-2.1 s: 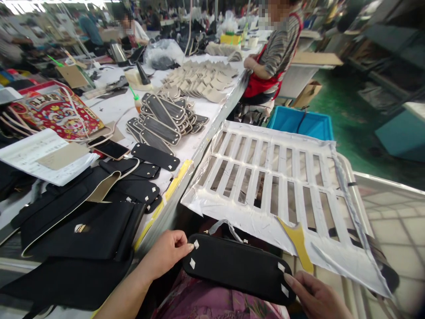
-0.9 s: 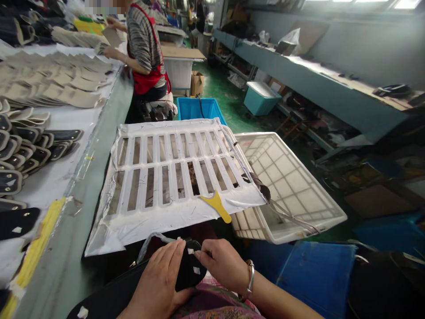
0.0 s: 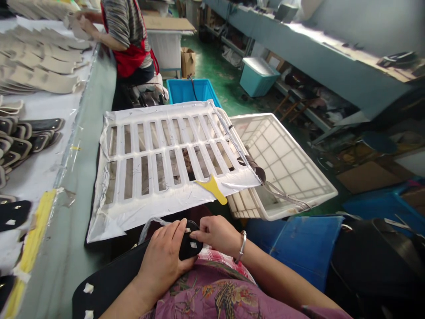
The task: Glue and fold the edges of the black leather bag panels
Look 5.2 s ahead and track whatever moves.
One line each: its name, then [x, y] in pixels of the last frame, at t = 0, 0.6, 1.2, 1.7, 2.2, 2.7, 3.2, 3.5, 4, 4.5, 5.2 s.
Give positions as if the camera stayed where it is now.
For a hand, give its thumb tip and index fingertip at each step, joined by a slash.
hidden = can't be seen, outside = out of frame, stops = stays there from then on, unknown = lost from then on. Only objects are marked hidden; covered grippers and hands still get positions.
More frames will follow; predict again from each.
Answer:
black leather bag with studded base panel: [135, 271] [138, 264] [139, 262] [142, 267] [132, 271] [132, 269] [131, 269] [126, 273] [131, 274] [136, 269] [147, 269]
left hand: [190, 251]/[186, 221] [191, 251]/[183, 221] [192, 244]/[186, 221] [169, 281]/[154, 239] [66, 303]/[74, 318] [73, 300]/outside [78, 296]/[68, 312] [74, 299]/[66, 309] [77, 308]/[69, 310] [73, 308]/[69, 278] [140, 298]/[129, 251]
right hand: [192, 235]/[206, 238] [198, 239]/[205, 239] [197, 234]/[204, 236] [182, 233]/[185, 206] [132, 287]/[125, 247] [110, 314]/[103, 265] [117, 304]/[87, 289] [109, 309]/[80, 300] [142, 309]/[111, 297] [163, 285]/[132, 284] [170, 287]/[155, 244]

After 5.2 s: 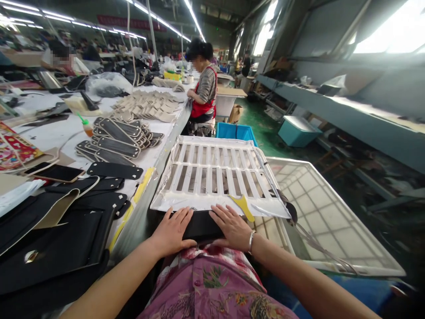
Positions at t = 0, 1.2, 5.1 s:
black leather bag with studded base panel: [201, 226] [194, 226] [144, 195]
left hand: [194, 242]/[192, 211] [217, 240]/[217, 208] unknown
right hand: [213, 245]/[210, 213] [230, 246]/[224, 224] [157, 167]/[150, 175]

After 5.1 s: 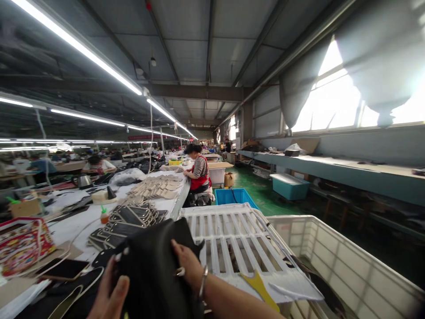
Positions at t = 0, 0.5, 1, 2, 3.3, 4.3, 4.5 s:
black leather bag with studded base panel: [151, 273] [197, 307] [183, 302] [190, 304] outside [193, 318] [194, 316]

